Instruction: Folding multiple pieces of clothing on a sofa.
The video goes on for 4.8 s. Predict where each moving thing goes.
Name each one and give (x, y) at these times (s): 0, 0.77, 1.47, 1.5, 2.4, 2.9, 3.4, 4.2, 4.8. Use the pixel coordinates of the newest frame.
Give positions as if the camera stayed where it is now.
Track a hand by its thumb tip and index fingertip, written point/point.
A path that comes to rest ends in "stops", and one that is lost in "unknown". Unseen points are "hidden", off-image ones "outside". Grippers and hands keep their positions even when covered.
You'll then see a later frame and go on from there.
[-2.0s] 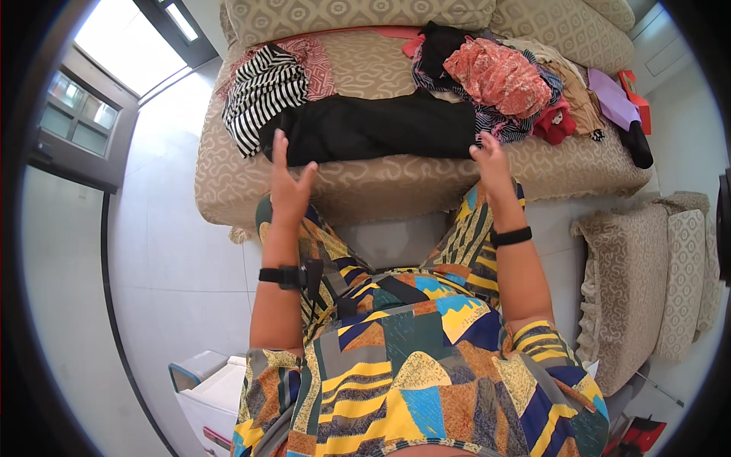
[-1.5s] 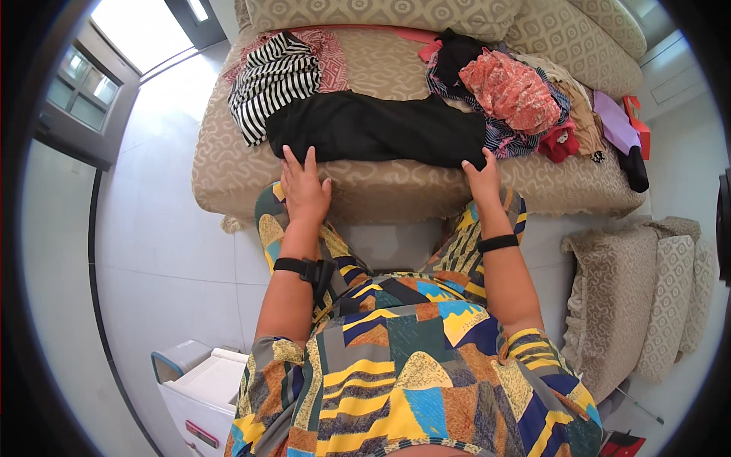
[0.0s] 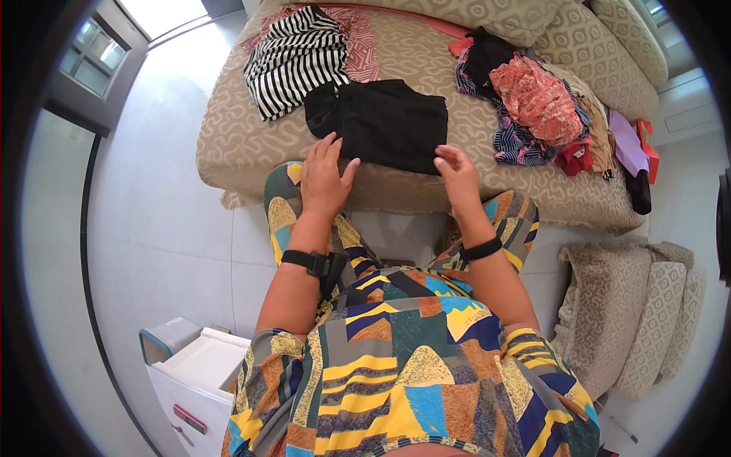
plain black top: (383, 123) (381, 122) (398, 138) (398, 138) (401, 157) (398, 158) (435, 147) (322, 33) (322, 33)
left hand: (351, 161)/(337, 141) (344, 160)/(337, 145) (355, 176)/(352, 143) (355, 176)/(353, 140) (371, 185)/(376, 160) (376, 198)/(394, 173) (331, 173)/(334, 166) stops
right hand: (436, 159)/(437, 147) (433, 164)/(436, 163) (449, 175)/(441, 175) (448, 177)/(439, 176) (418, 204)/(406, 201) (428, 183)/(412, 177) (490, 153)/(474, 136) (375, 82)/(370, 82) (533, 111)/(541, 103)

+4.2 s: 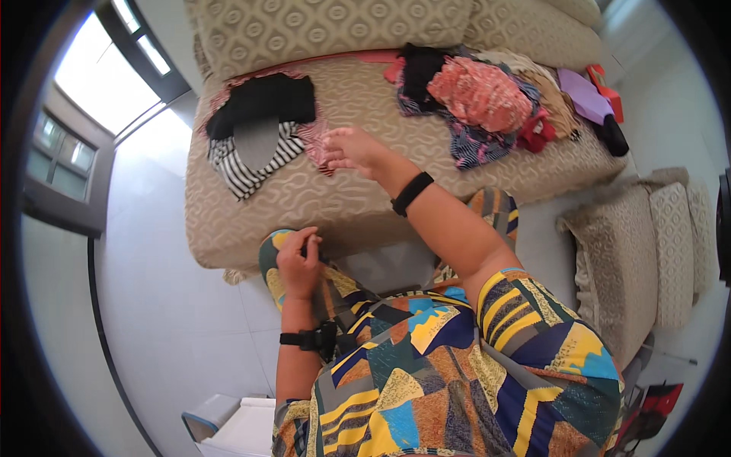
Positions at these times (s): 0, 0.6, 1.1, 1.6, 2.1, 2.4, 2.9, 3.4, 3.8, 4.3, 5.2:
coral floral garment: (480, 94) (476, 91) (480, 84) (399, 196) (392, 208) (382, 249) (356, 259) (383, 245) (411, 281) (346, 273) (417, 268)
left hand: (312, 238)/(314, 231) (310, 237)/(312, 231) (312, 237)/(313, 232) (366, 276)/(362, 254) (333, 254)/(325, 263) (332, 264)/(317, 278) (268, 279)/(253, 302) (199, 271)/(201, 285) (400, 284)/(396, 232) (328, 271)/(322, 244) (395, 278)/(402, 241)
right hand: (324, 137)/(321, 138) (481, 106)/(486, 95) (476, 106)/(475, 106) (372, 286)/(369, 280) (398, 251)/(396, 231) (408, 249)/(407, 229) (427, 221)/(428, 209) (505, 174)/(504, 164) (400, 264)/(394, 261) (380, 278)/(372, 251) (444, 228)/(425, 226)

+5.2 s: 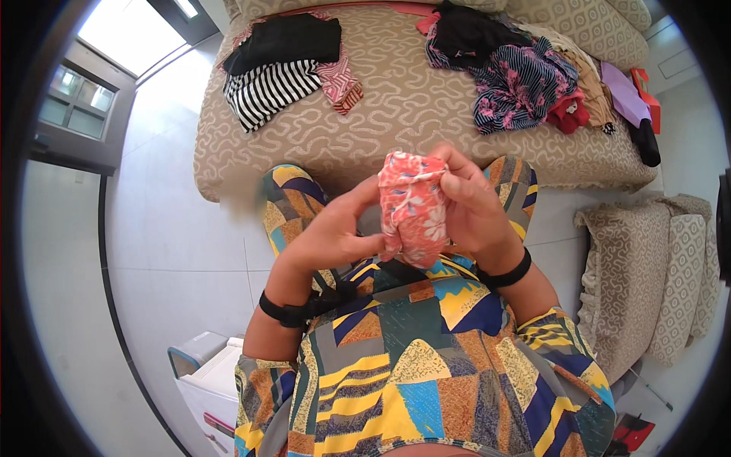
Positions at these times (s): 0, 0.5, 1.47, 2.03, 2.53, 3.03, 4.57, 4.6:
coral floral garment: (412, 208) (392, 184) (268, 201) (397, 155) (414, 116) outside (395, 86) (397, 86)
left hand: (392, 224)/(406, 185) (331, 176)/(349, 167) (98, 220)/(99, 186) (148, 146)/(175, 137) (209, 110)/(216, 99) unknown
right hand: (452, 172)/(432, 168) (479, 148)/(466, 144) (454, 171)/(448, 163) (650, 103)/(638, 76) (639, 50)/(634, 40) unknown

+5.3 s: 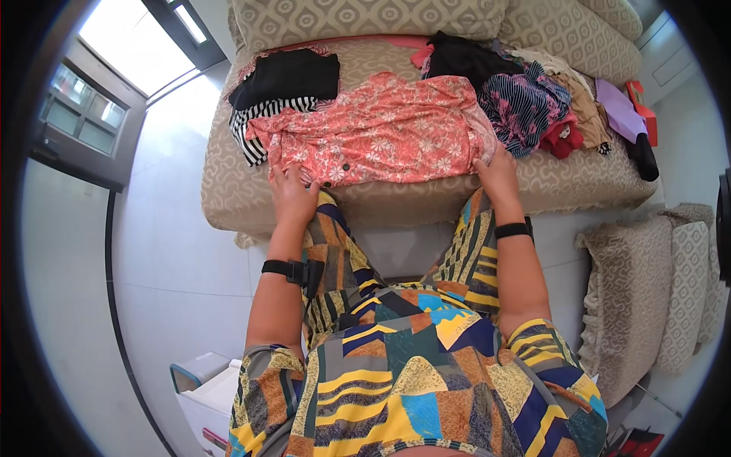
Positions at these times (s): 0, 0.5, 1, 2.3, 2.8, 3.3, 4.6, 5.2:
coral floral garment: (379, 135) (382, 133) (382, 137) (358, 134) (342, 130) (339, 138) (332, 135) (357, 192)
navy striped garment with pink flowers: (525, 106) (525, 106) (525, 106) (525, 106) (525, 106) (483, 105) stops
left hand: (316, 185)/(296, 165) (314, 180)/(296, 171) (311, 175)/(308, 175) (312, 178)/(308, 179) (314, 178)/(309, 179) (311, 177)/(305, 161) (309, 179)/(309, 175) (293, 203)/(301, 200)
right hand: (476, 161)/(500, 142) (488, 158)/(494, 155) (512, 152)/(517, 145) (456, 125)/(446, 122) (329, 172)/(324, 161) (466, 120)/(479, 107) (387, 162)/(380, 156) (423, 192)/(411, 175)

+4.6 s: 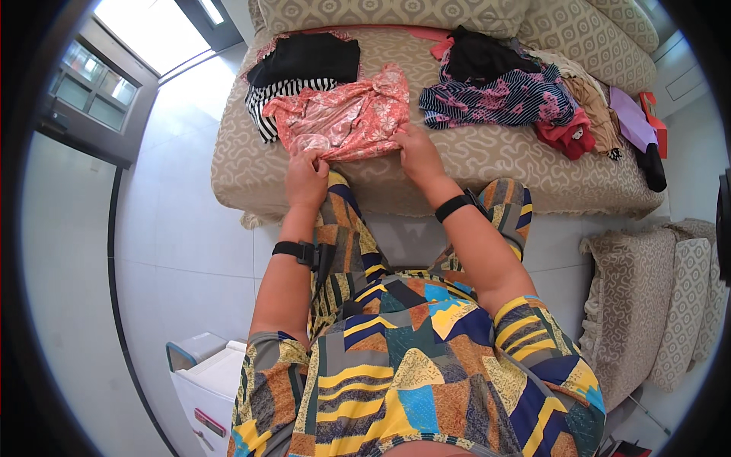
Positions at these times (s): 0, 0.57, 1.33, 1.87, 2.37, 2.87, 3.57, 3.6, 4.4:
coral floral garment: (345, 119) (369, 176) (384, 154) (385, 149) (381, 137) (390, 135) (364, 35) (346, 21) (260, 72)
left hand: (319, 161)/(320, 156) (305, 179)/(312, 177) (338, 203)/(346, 195) (321, 150)/(318, 132) (347, 168)/(342, 154) (351, 169)/(348, 166) (357, 168)/(355, 164) (356, 169)/(354, 165) (346, 169)/(346, 166)
right hand: (399, 148)/(392, 142) (436, 176)/(425, 158) (435, 195)/(421, 181) (440, 129)/(432, 121) (399, 166)/(392, 130) (425, 147)/(416, 130) outside outside (483, 127)/(484, 110)

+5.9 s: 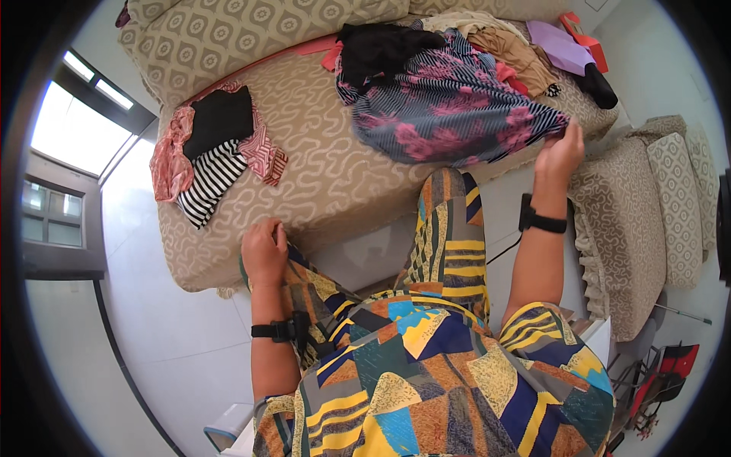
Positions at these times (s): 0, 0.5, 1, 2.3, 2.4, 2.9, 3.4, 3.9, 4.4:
navy striped garment with pink flowers: (451, 114) (437, 84) stops
sheer black garment with colorful print: (380, 50) (380, 50) (385, 49) (358, 185) (356, 190) (330, 210) (339, 217) (334, 214) (332, 227)
left hand: (279, 226)/(277, 224) (278, 226)/(277, 224) (281, 226)/(280, 224) (334, 274)/(335, 257) (323, 266)/(324, 255) (213, 283)/(216, 277) (205, 288)/(210, 280) (214, 279)/(216, 275) (222, 279)/(220, 272)
right hand: (575, 119)/(564, 113) (409, 67)/(416, 57) (372, 81)/(370, 69) (354, 329)/(365, 305) (357, 328)/(368, 304) (389, 237)/(388, 234) (446, 186)/(440, 186) (400, 272)/(381, 233) (427, 214)/(424, 202)

